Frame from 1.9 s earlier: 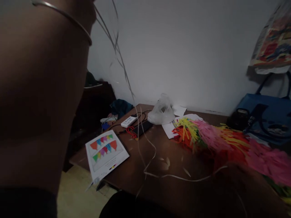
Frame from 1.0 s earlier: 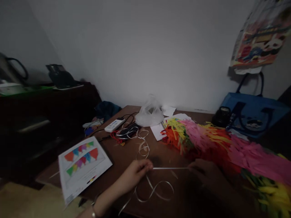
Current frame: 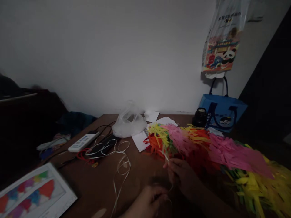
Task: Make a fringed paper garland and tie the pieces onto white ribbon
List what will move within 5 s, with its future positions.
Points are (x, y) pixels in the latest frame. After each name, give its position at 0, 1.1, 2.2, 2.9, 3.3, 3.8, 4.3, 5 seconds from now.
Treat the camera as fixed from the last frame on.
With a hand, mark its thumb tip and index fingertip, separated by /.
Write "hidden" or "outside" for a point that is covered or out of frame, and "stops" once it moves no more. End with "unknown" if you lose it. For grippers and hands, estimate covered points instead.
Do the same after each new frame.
white ribbon: (124, 170) (124, 154) (125, 148) (124, 147) (126, 165) (127, 161) stops
green paper tassel: (166, 140) (166, 140) (166, 140) (163, 148) (174, 166) (169, 182) (168, 185) (169, 187)
pink paper tassel: (179, 138) (158, 172) (146, 167) stops
left hand: (170, 191)/(170, 198) (144, 170)/(157, 161) (156, 141)/(158, 142) (155, 135)/(157, 133) (170, 170)/(169, 170) (166, 169)/(167, 174) (168, 171)/(170, 176) (172, 177)/(172, 177)
right hand: (168, 162)/(165, 168) (166, 193)/(175, 198) (167, 184)/(168, 194) (176, 164)/(174, 171) (169, 173)/(167, 180) (174, 166)/(172, 164) (170, 172)/(167, 172) (172, 174)/(167, 173)

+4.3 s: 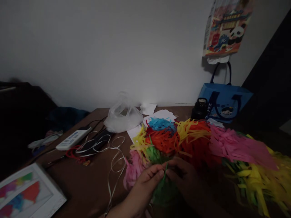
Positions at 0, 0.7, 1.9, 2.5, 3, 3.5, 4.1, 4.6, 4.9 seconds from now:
white ribbon: (116, 162) (117, 162) (117, 163) (116, 163) (117, 163) (117, 163) (116, 163) (117, 163) (134, 146)
green paper tassel: (164, 188) (165, 189) (168, 194) (161, 185) (169, 191) (167, 187) (169, 195) (164, 199) (178, 192)
left hand: (165, 170)/(167, 175) (169, 176)/(169, 175) (172, 181)/(171, 187) (160, 169)/(163, 172) (168, 179)/(168, 187) (166, 174)/(165, 178) (168, 186)/(171, 185) (165, 179)/(166, 186) (134, 147)/(133, 147)
right hand: (167, 171)/(163, 171) (169, 173)/(164, 171) (169, 172)/(167, 168) (168, 171)/(169, 166) (170, 165)/(170, 170) (172, 170)/(169, 163) (166, 175)/(163, 166) (165, 181)/(161, 170) (188, 197)/(180, 187)

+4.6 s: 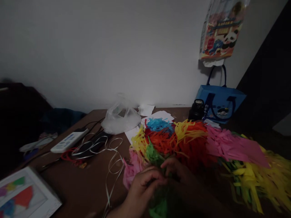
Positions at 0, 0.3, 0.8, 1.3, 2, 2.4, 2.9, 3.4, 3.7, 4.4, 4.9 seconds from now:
white ribbon: (115, 165) (132, 147) (119, 146) (117, 152) (114, 165) stops
green paper tassel: (162, 199) (176, 191) (172, 173) (172, 173) hidden hidden hidden hidden hidden hidden hidden
yellow paper tassel: (187, 131) (187, 131) (192, 130) (170, 142) (162, 195) (163, 196) (165, 198) (162, 198) (157, 191) (160, 197) (159, 192)
left hand: (163, 179)/(164, 186) (132, 148)/(131, 148) (174, 141)/(186, 137) (154, 143)/(155, 147) (163, 179)/(162, 187) (163, 179)/(161, 187) (164, 184)/(163, 190) (162, 183)/(162, 186) (155, 170)/(152, 175) (160, 181)/(159, 188) (141, 162)/(141, 168)
right hand: (162, 181)/(159, 170) (185, 196)/(177, 186) (164, 181)/(161, 197) (178, 164)/(173, 169) (164, 172)/(162, 179) (163, 174)/(161, 174) (166, 179)/(166, 179) (165, 175)/(164, 175) (170, 166)/(170, 176) (165, 172)/(162, 172) (168, 179)/(169, 187)

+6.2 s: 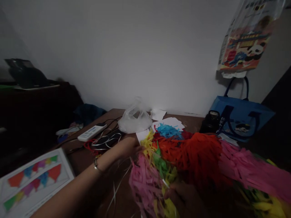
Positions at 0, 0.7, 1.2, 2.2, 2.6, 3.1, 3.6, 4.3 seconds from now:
white ribbon: (119, 176) (122, 153) (124, 164) stops
pink paper tassel: (145, 185) (146, 187) (159, 190) (158, 209) (158, 210) (156, 209) (156, 209) (156, 206)
right hand: (167, 191)/(166, 201) (173, 182)/(172, 191) (172, 181)/(171, 186) (171, 187)/(168, 188) (173, 194)/(172, 194) (170, 189)/(168, 195) (171, 184)/(167, 184) (178, 198)/(173, 200)

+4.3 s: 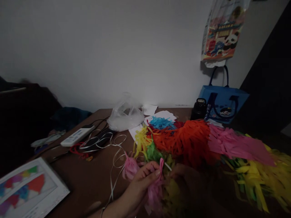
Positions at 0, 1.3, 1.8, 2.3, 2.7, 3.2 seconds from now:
left hand: (160, 171)/(158, 175) (161, 174)/(160, 177) (162, 176)/(159, 179) stops
right hand: (174, 177)/(170, 180) (169, 184)/(169, 188) (169, 169)/(168, 170) (167, 181)/(164, 183) (169, 175)/(166, 173) (164, 173)/(164, 179)

